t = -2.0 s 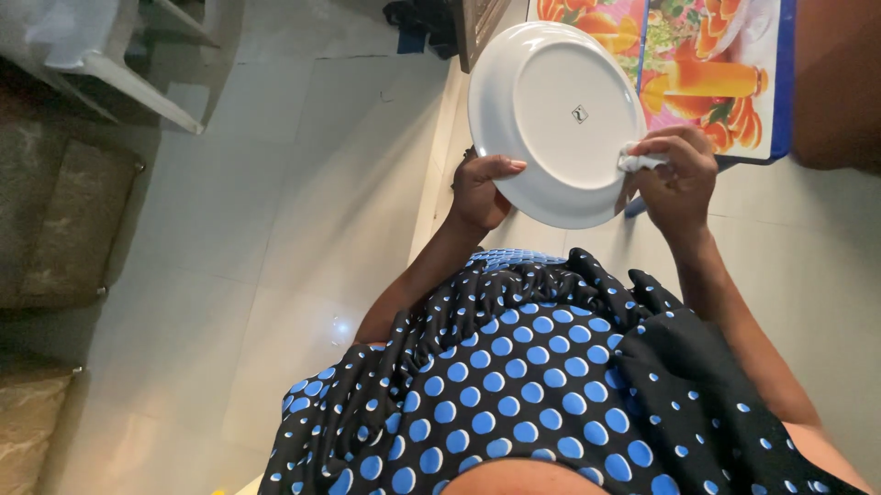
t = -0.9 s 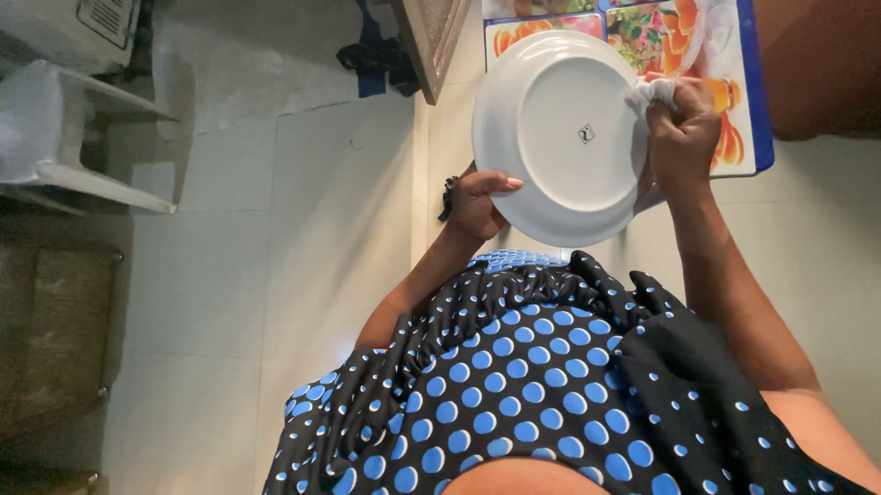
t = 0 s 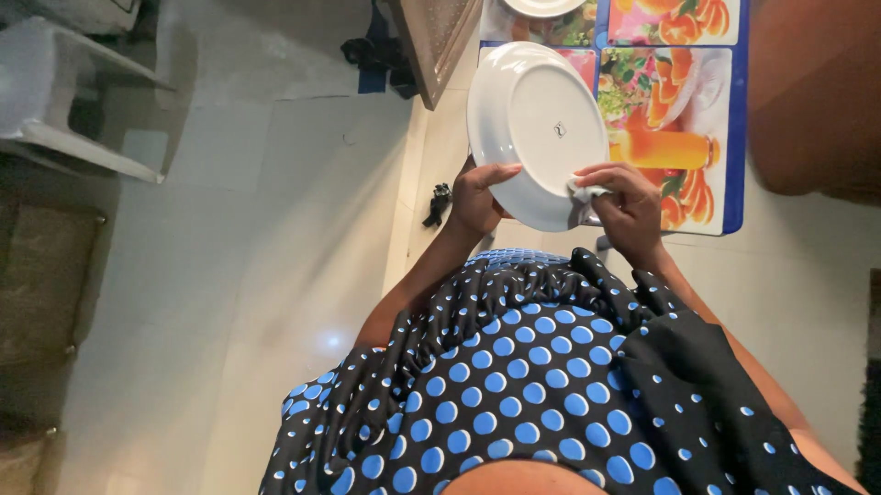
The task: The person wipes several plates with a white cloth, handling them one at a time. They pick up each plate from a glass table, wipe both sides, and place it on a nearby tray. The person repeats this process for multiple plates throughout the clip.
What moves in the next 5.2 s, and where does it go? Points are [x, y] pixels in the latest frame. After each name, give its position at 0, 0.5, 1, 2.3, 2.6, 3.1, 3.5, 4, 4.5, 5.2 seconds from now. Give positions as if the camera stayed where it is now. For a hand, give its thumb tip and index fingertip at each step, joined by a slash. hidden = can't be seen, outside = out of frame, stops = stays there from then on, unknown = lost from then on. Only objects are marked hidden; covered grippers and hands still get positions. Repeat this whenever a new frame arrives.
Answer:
plate with red and blue striped rim: [538, 135] [574, 106] [575, 128] [552, 166] [556, 168] [556, 169] [553, 172] [542, 162] [506, 148] [506, 148]
white cloth: [585, 193] [599, 162] hidden hidden hidden [572, 245] [574, 256] [563, 256] [575, 284] [557, 280]
blue table with fruit-print top: [626, 89] [626, 89] [626, 89] [626, 89] [626, 89] [626, 89] [626, 89] [626, 89] [626, 89] [576, 70]
left hand: [509, 170]/[523, 159] [571, 156]/[563, 125] [580, 190]/[600, 148] [529, 226]/[555, 215] [529, 223]/[554, 214] [530, 225]/[553, 216] [530, 230]/[549, 219] [515, 227]/[533, 212] [535, 261]/[551, 218] [523, 240]/[542, 221]
right hand: [597, 197]/[581, 181] [622, 137]/[599, 129] [662, 109]/[593, 107] [587, 222]/[578, 202] [587, 225]/[579, 204] [584, 227]/[579, 208] [581, 234]/[582, 228] [577, 250]/[579, 241] [593, 256]/[587, 255] [584, 247]/[571, 251]

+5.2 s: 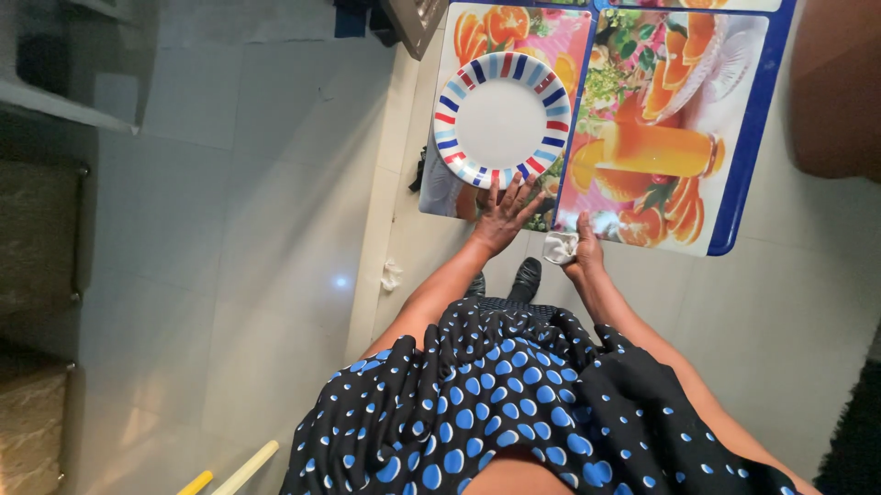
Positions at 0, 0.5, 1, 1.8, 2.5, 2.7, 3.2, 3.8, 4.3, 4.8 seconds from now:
white cloth: [559, 247] [560, 246] [568, 252] [568, 256] [572, 258] [572, 259] [569, 258] [572, 260] [581, 268] [543, 254]
blue table with fruit-print top: [595, 89] [594, 71] [599, 75] [602, 79] [581, 73] [582, 77] [581, 94] [569, 79] [563, 74] [547, 78]
left hand: [522, 212]/[542, 191] [521, 210]/[543, 189] [529, 215]/[549, 194] [529, 218]/[548, 197] [526, 225]/[544, 202] [527, 225]/[544, 202] [524, 219]/[541, 197] [525, 226]/[538, 203] [522, 233]/[534, 198] [476, 169]/[451, 133]
right hand: [587, 212]/[573, 214] [587, 211]/[575, 212] [594, 216]/[580, 217] [592, 219]/[577, 222] [606, 217]/[586, 215] [611, 217]/[582, 218] [611, 214]/[577, 212] [610, 216]/[578, 218] [594, 230]/[574, 250] [539, 245]/[528, 242]

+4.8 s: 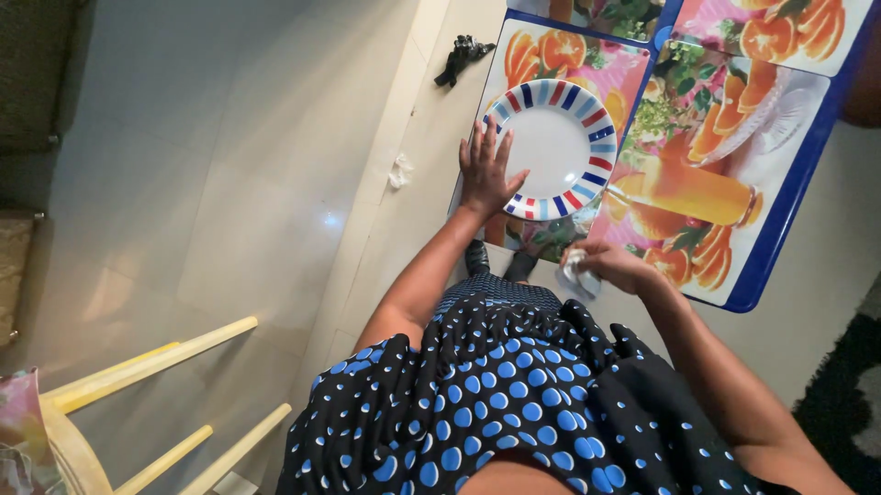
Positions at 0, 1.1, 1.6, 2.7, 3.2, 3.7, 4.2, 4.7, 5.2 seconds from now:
white cloth: [578, 275] [504, 143] [567, 214] [707, 242] [665, 211] [528, 174] [341, 225] [226, 292] [170, 398]
left hand: [531, 174]/[514, 130] [489, 141]/[491, 121] [490, 141]/[487, 121] [620, 282]/[631, 234] [645, 250]/[645, 197] [543, 203]/[511, 113] [361, 245]/[281, 159] [235, 300]/[129, 263] [161, 381]/[68, 380]
right hand: [577, 266]/[565, 259] [501, 174]/[494, 158] [577, 231]/[573, 228] [702, 251]/[725, 221] [667, 223]/[680, 192] [526, 179]/[535, 112] [339, 217]/[293, 151] [219, 285]/[134, 244] [151, 378]/[65, 369]

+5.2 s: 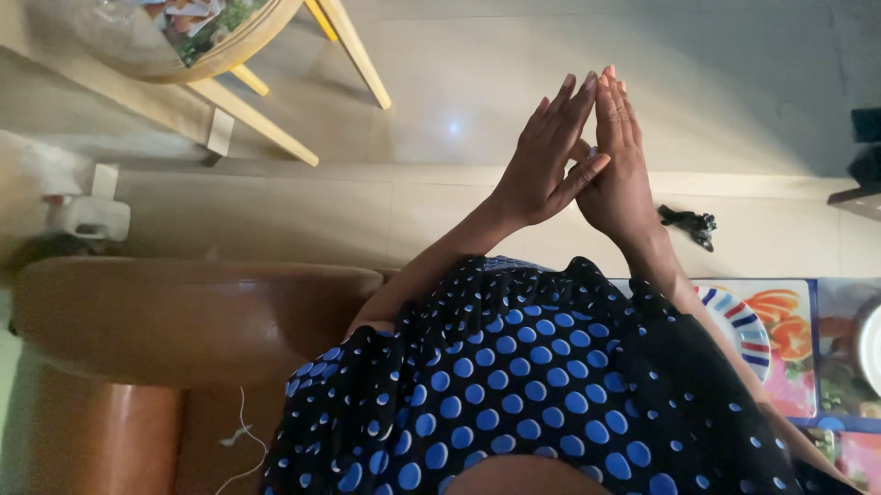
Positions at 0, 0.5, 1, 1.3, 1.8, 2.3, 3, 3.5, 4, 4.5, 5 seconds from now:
white cloth: [584, 172] [464, 157] [336, 194] [294, 193] [252, 157] [255, 126] [257, 100] [263, 97] [268, 93] [273, 90] [253, 79]
large white plate with blue floral rim: outside outside outside outside outside outside outside [99, 51] [110, 50] [103, 42] [95, 31]
left hand: [608, 162]/[592, 83] [490, 169]/[438, 88] [365, 212]/[288, 143] [316, 202]/[235, 147] [267, 157]/[185, 107] [202, 94]/[128, 22] [181, 65]/[161, 55] [219, 104]/[188, 87] [217, 106]/[198, 86] [212, 101]/[194, 78] [209, 91]/[197, 66]
right hand: [574, 143]/[605, 78] [461, 151]/[452, 84] [350, 192]/[299, 132] [305, 191]/[253, 134] [272, 153]/[206, 96] [202, 96]/[148, 22] [238, 91]/[248, 83] [239, 85]/[271, 81] [257, 88]/[278, 80] [257, 58]/[264, 63] [243, 53]/[249, 47]

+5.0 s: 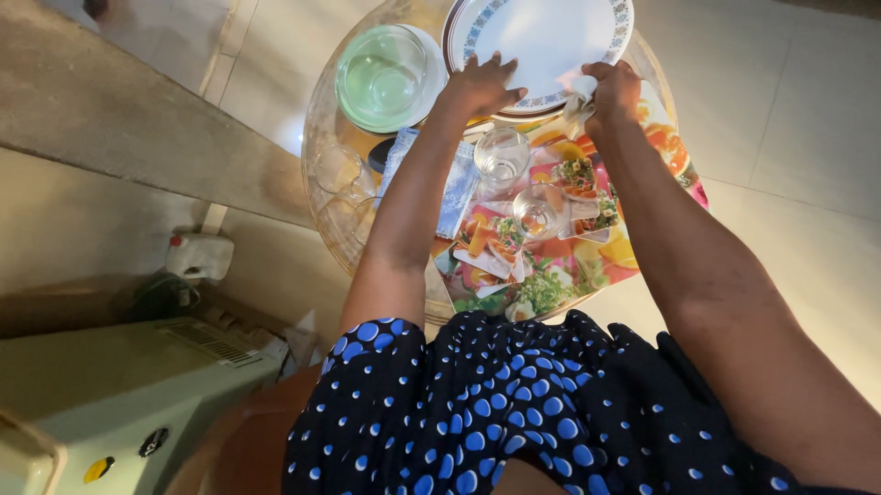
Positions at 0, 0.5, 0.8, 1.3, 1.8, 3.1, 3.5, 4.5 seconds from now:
white cloth: [578, 96] [687, 111] [797, 197] outside [829, 279] outside outside outside
large white plate with blue floral rim: [542, 37] [650, 6] [741, 81] [872, 183] outside outside outside outside
left hand: [524, 93]/[514, 57] outside [618, 25]/[645, 17] [719, 149]/[744, 142] [819, 193]/[846, 205] outside outside outside
right hand: [589, 66]/[595, 60] [708, 67]/[723, 41] [820, 146]/[831, 108] outside [819, 281]/[868, 259] outside outside outside

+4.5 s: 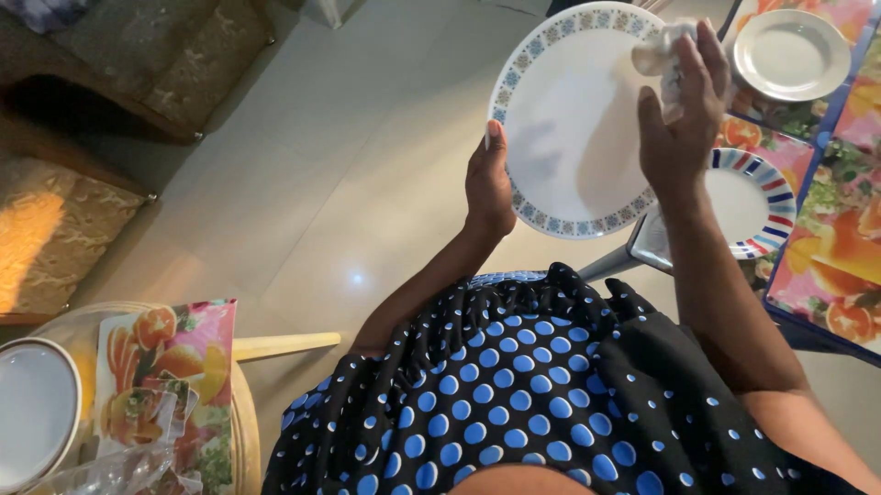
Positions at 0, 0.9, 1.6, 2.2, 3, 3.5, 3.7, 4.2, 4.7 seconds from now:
white cloth: [665, 58] [634, 182] [675, 106] [686, 218] [776, 211] [783, 234] [736, 171] [859, 114] [751, 163]
large white plate with blue floral rim: [595, 121] [615, 89] [629, 107] [626, 102] [745, 130] [713, 146] [739, 145] [752, 138] [765, 144]
left hand: [486, 125]/[517, 117] [500, 88]/[544, 80] [522, 93]/[559, 89] [511, 100]/[545, 93] [681, 130]/[690, 90] [667, 161]/[675, 148] [678, 170]/[687, 150] [685, 182]/[693, 162] [698, 182]/[709, 159]
right hand: [649, 97]/[656, 62] [636, 194]/[630, 196] [662, 146]/[670, 110] [693, 213]/[694, 209] [757, 190]/[792, 172] [698, 225]/[725, 163] [739, 178]/[764, 113] [853, 113]/[880, 85] [746, 177]/[772, 131]

